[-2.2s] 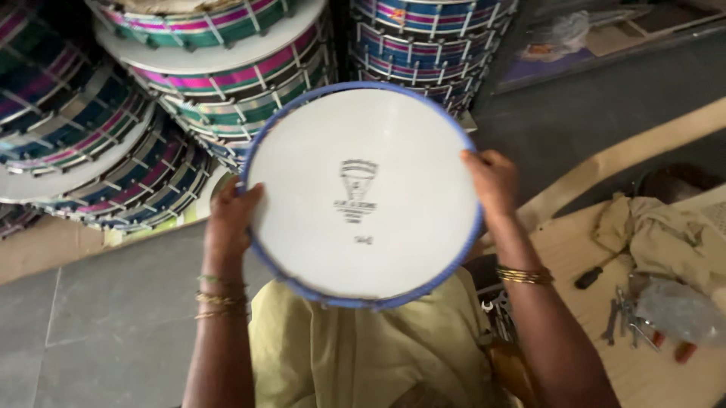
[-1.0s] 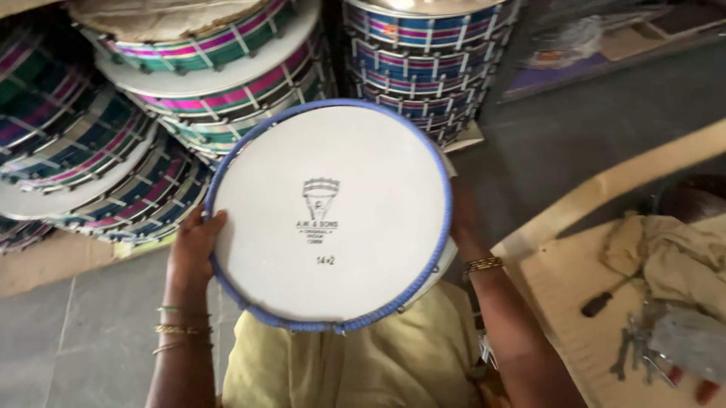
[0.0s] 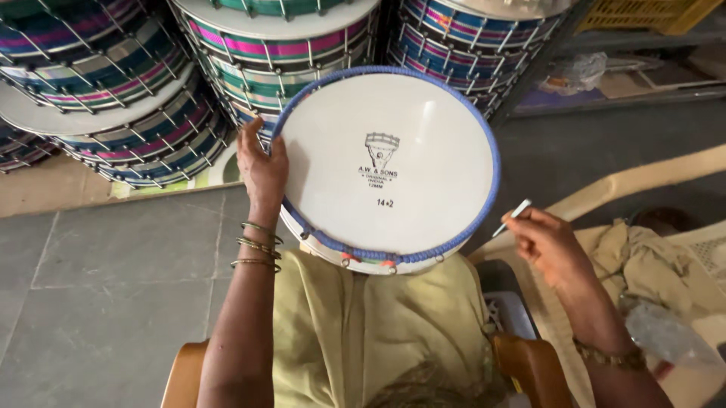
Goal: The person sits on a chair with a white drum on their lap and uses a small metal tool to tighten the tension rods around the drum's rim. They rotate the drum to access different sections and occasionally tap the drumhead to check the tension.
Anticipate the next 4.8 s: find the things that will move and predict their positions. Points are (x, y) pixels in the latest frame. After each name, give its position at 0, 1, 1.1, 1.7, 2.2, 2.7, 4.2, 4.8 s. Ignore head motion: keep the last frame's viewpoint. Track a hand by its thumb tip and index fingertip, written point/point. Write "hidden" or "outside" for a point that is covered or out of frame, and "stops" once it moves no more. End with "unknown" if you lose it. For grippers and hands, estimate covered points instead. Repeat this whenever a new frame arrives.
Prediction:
metal hook tension rod: (513, 218) (428, 286) (428, 284) (407, 269) (415, 266) (411, 270) stops
left hand: (279, 138)/(256, 116) (349, 224)/(351, 216) (348, 223)/(352, 215) (353, 228)/(354, 222) (403, 274)/(407, 253) (405, 272)/(404, 252) (413, 272)/(414, 258) (413, 271)/(415, 257)
right hand: (510, 222)/(507, 223) (425, 291)/(423, 288) (422, 289)/(423, 287) (403, 275)/(406, 269) (412, 277)/(413, 271) (408, 278)/(411, 271) (403, 281)/(396, 275) (404, 282)/(391, 278)

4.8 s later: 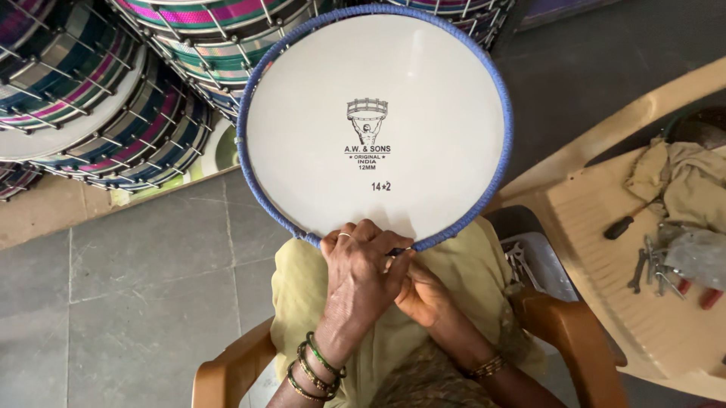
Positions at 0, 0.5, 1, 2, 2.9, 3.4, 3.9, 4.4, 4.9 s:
metal hook tension rod: (406, 249) (404, 249) (405, 251) (412, 251) (420, 247) stops
right hand: (409, 256)/(395, 253) (408, 258)/(399, 258) (408, 254)/(396, 259) (417, 253)/(396, 256) (429, 245)/(392, 245) (428, 247)/(395, 247) (426, 250)/(396, 252) stops

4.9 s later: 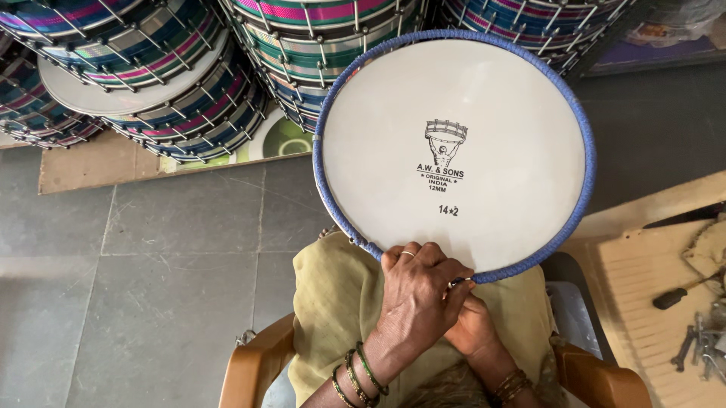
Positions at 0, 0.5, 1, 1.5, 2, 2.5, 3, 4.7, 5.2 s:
white drum with blue rim: (454, 156) (454, 158) (454, 158) (452, 159) (455, 161) (452, 163) (451, 156) hidden (371, 152)
metal hook tension rod: (465, 280) (465, 282) (465, 283) (465, 283) (462, 284) (458, 286) (453, 269) hidden hidden
left hand: (468, 287)/(468, 275) (468, 290)/(468, 278) (468, 290)/(468, 278) (468, 291)/(468, 279) (460, 300)/(467, 273) (466, 299)/(467, 284) (460, 289)/(465, 274) unknown
right hand: (461, 282)/(441, 280) (460, 280)/(438, 281) (462, 283)/(439, 285) (460, 286)/(441, 283) (460, 289)/(454, 304) (456, 291)/(456, 301) (450, 276)/(453, 284) unknown

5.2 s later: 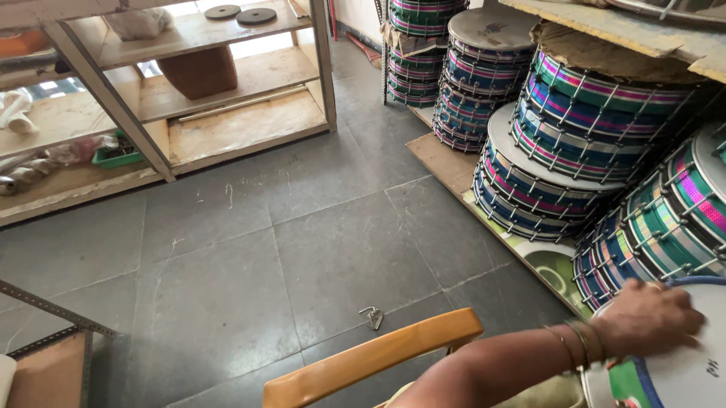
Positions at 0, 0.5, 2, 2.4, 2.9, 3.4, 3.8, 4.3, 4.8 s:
white drum with blue rim: (703, 357) hidden outside outside outside outside outside outside outside
left hand: (698, 356)/(692, 342) outside outside outside outside outside outside outside outside

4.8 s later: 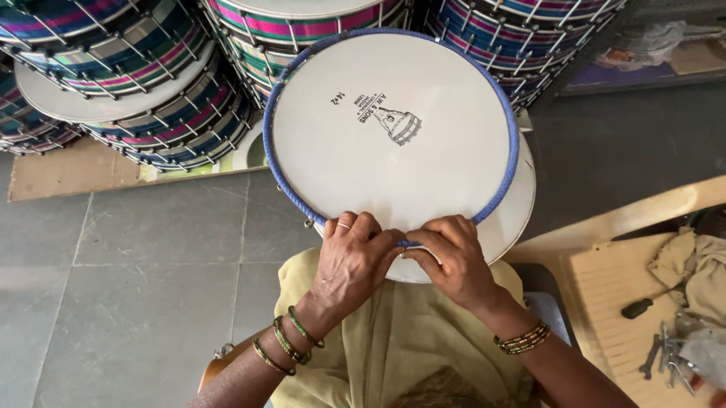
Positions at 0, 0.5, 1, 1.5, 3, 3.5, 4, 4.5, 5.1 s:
white drum with blue rim: (390, 138) (391, 139) (390, 146) (387, 147) (376, 137) (357, 134) (357, 136) (367, 131) (374, 132)
metal hook tension rod: hidden hidden hidden hidden (618, 297) (415, 250) (408, 246) (403, 246) hidden
left hand: (398, 250)/(397, 238) (394, 259)/(395, 247) (388, 258)/(402, 246) (380, 257)/(384, 246) (384, 250)/(385, 233) (381, 249)/(385, 232) (381, 248)/(387, 230) (395, 256)/(393, 233) (398, 253)/(398, 239)
right hand: (409, 252)/(410, 237) (413, 258)/(412, 244) (410, 261)/(412, 243) (647, 259)/(651, 252) (592, 315)/(588, 310) (411, 261)/(410, 256) (399, 253)/(401, 246) stops

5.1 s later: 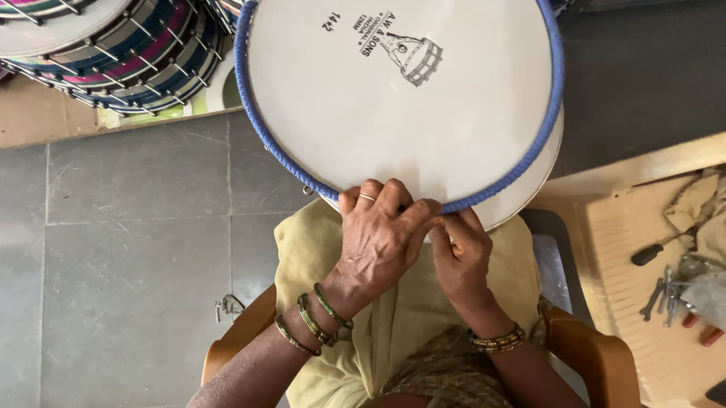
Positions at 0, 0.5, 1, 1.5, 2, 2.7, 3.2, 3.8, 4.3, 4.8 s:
white drum with blue rim: (399, 75) (411, 83) (405, 89) (405, 79) (394, 105) (389, 87) (404, 93) (392, 87) (348, 84) (372, 84)
small metal nut: hidden hidden hidden hidden hidden hidden hidden hidden outside (427, 221)
left hand: (432, 223)/(432, 208) (437, 215)/(432, 208) (439, 221)/(434, 208) (437, 222)/(435, 199) (404, 233)/(398, 223) (390, 230)/(386, 220) (420, 234)/(416, 220) (428, 222)/(422, 206) (434, 210)/(425, 194) (431, 208)/(433, 197)
right hand: (432, 221)/(431, 213) (425, 225)/(417, 224) (459, 229)/(451, 222) outside (699, 374)/(694, 372) (708, 290)/(707, 284) (662, 250)/(661, 252) (680, 256)/(678, 255) outside (437, 231)/(430, 220)

